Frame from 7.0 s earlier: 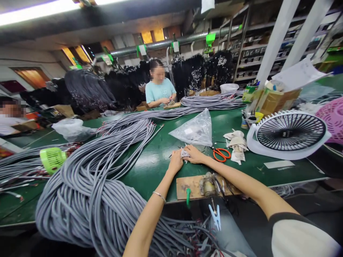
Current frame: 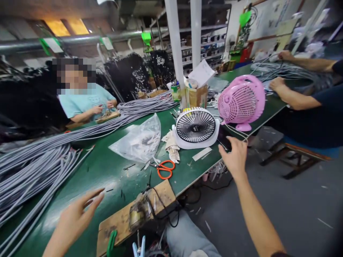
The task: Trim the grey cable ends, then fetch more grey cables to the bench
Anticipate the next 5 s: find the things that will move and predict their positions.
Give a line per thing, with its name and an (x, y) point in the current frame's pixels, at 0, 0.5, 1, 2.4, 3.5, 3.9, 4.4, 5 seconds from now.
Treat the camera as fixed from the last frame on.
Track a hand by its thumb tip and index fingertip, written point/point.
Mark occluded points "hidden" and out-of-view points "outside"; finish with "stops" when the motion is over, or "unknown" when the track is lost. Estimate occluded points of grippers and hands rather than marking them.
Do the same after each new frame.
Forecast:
black smartphone: (225, 138) (222, 133) (227, 136) (213, 189) (210, 188) (210, 189) stops
right hand: (218, 147)/(223, 138) (216, 139)/(223, 128) (226, 148)/(239, 134) (215, 191)/(218, 173) (207, 201)/(216, 170) (217, 198)/(218, 172) (221, 198)/(219, 174) (223, 201)/(220, 175)

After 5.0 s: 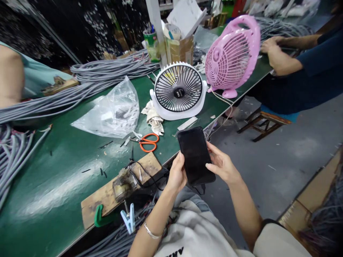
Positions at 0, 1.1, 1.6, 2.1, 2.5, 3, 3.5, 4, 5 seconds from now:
black smartphone: (196, 156) (198, 160) (199, 162) (200, 163) (200, 163) (200, 163) (199, 162) stops
left hand: (184, 152)/(188, 147) (187, 157)/(191, 148) (187, 159)/(191, 150) (189, 161)/(193, 151) (188, 161)/(192, 152) (189, 160)/(193, 151) (188, 160)/(192, 151) stops
right hand: (206, 163)/(204, 141) (206, 160)/(210, 139) (210, 162)/(206, 144) (211, 163)/(204, 143) (213, 163)/(205, 143) (215, 164)/(203, 147) (212, 164)/(201, 150) (211, 162)/(201, 148) (208, 159)/(212, 137)

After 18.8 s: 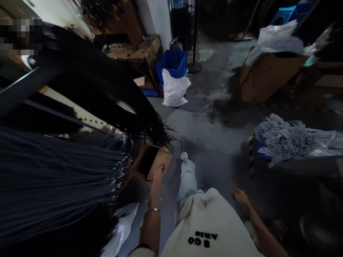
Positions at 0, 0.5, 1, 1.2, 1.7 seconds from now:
black cable: hidden (167, 119) (177, 119) (205, 103) (230, 61)
left hand: (166, 162)/(167, 163) (172, 120)/(171, 120) (185, 120)/(184, 121) (207, 103)/(208, 104) (227, 66)/(228, 72)
right hand: (233, 188)/(232, 193) (219, 154)/(215, 158) (212, 130)/(211, 135) (213, 98)/(213, 101) (242, 45)/(237, 52)

